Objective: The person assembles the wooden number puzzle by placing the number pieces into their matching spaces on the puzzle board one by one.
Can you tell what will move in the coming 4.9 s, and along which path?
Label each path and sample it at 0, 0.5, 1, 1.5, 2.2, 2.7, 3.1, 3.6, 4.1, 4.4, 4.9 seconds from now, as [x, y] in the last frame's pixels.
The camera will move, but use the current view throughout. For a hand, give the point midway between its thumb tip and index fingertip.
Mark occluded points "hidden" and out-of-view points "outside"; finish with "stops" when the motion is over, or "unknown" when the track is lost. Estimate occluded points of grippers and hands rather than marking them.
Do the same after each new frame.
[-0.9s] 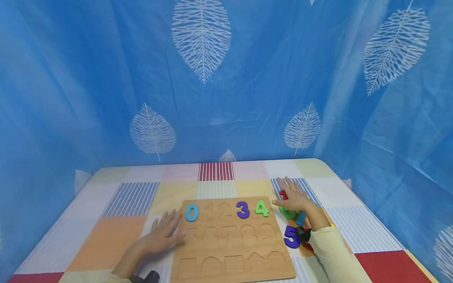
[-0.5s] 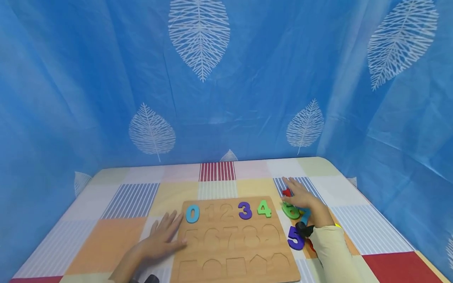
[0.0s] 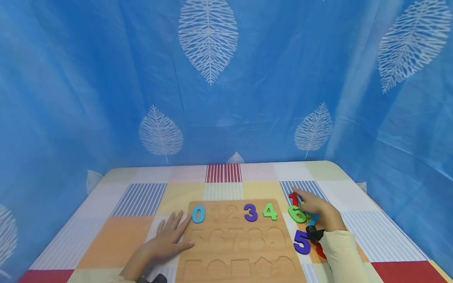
red number 1 piece: [294, 199] [294, 199] [290, 189] [266, 190] [231, 189] [223, 197] [219, 204] [218, 210] stops
right hand: [299, 200] [294, 199] [290, 189] [267, 188] [232, 188] [222, 198] [217, 205] [216, 210] stops

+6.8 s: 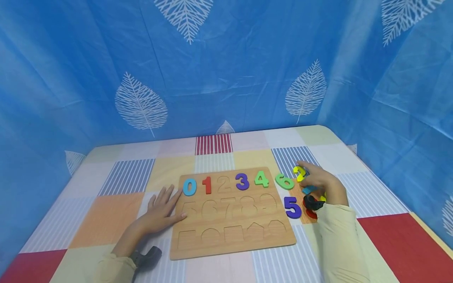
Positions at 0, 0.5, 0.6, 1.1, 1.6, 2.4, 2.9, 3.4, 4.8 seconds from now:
yellow number 2 piece: [300, 173] [296, 171] [295, 170] [278, 168] [258, 170] [231, 171] [225, 175] [222, 180] [224, 184]
right hand: [300, 175] [296, 171] [295, 171] [278, 168] [257, 170] [228, 171] [223, 174] [219, 179] [223, 184]

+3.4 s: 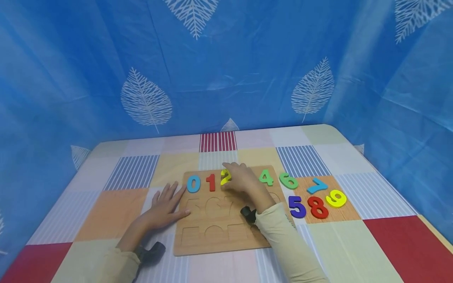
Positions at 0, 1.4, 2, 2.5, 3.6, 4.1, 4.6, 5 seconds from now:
purple number 5 piece: [297, 207] [297, 207] [297, 207] [297, 207] [297, 207] [297, 207] [296, 206] [272, 196]
right hand: [223, 176] [227, 182] [227, 182] [230, 180] [300, 174] [297, 202] [297, 204] [273, 194]

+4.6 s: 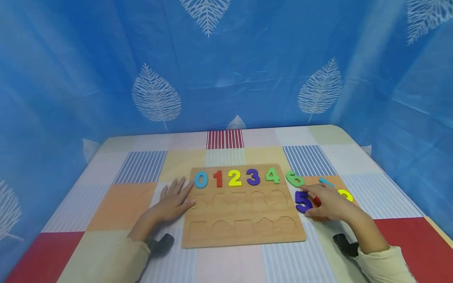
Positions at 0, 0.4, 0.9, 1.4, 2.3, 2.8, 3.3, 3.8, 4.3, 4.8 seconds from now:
purple number 5 piece: [304, 202] [280, 192] [234, 191] [210, 195] [200, 202] stops
right hand: [304, 201] [280, 190] [234, 190] [208, 194] [196, 200] [208, 197] [253, 185] [292, 175] [294, 180] [289, 176]

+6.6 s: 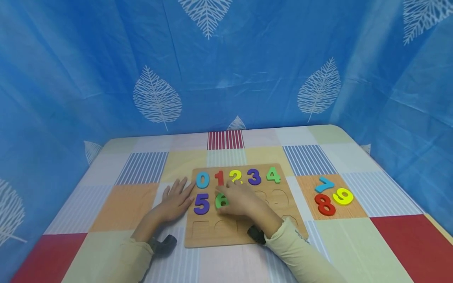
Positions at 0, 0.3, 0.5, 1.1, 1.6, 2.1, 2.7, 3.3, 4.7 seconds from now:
light blue number 7 piece: [326, 185] [326, 185] [326, 185] [326, 185] [324, 183] [323, 182] [282, 174] [244, 192] [241, 196]
right hand: [217, 201] [216, 203] [217, 203] [255, 183] [308, 177] [320, 184] [279, 175] [241, 193] [239, 198]

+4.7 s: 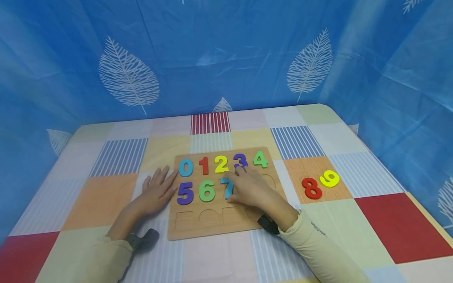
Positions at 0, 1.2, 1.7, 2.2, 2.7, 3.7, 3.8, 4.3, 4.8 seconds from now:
red number 8 piece: [312, 188] [312, 188] [309, 187] [274, 175] [252, 180] [247, 186] stops
right hand: [225, 189] [305, 184] [306, 188] [272, 175] [250, 180] [244, 184] [245, 184] [256, 178] [284, 170]

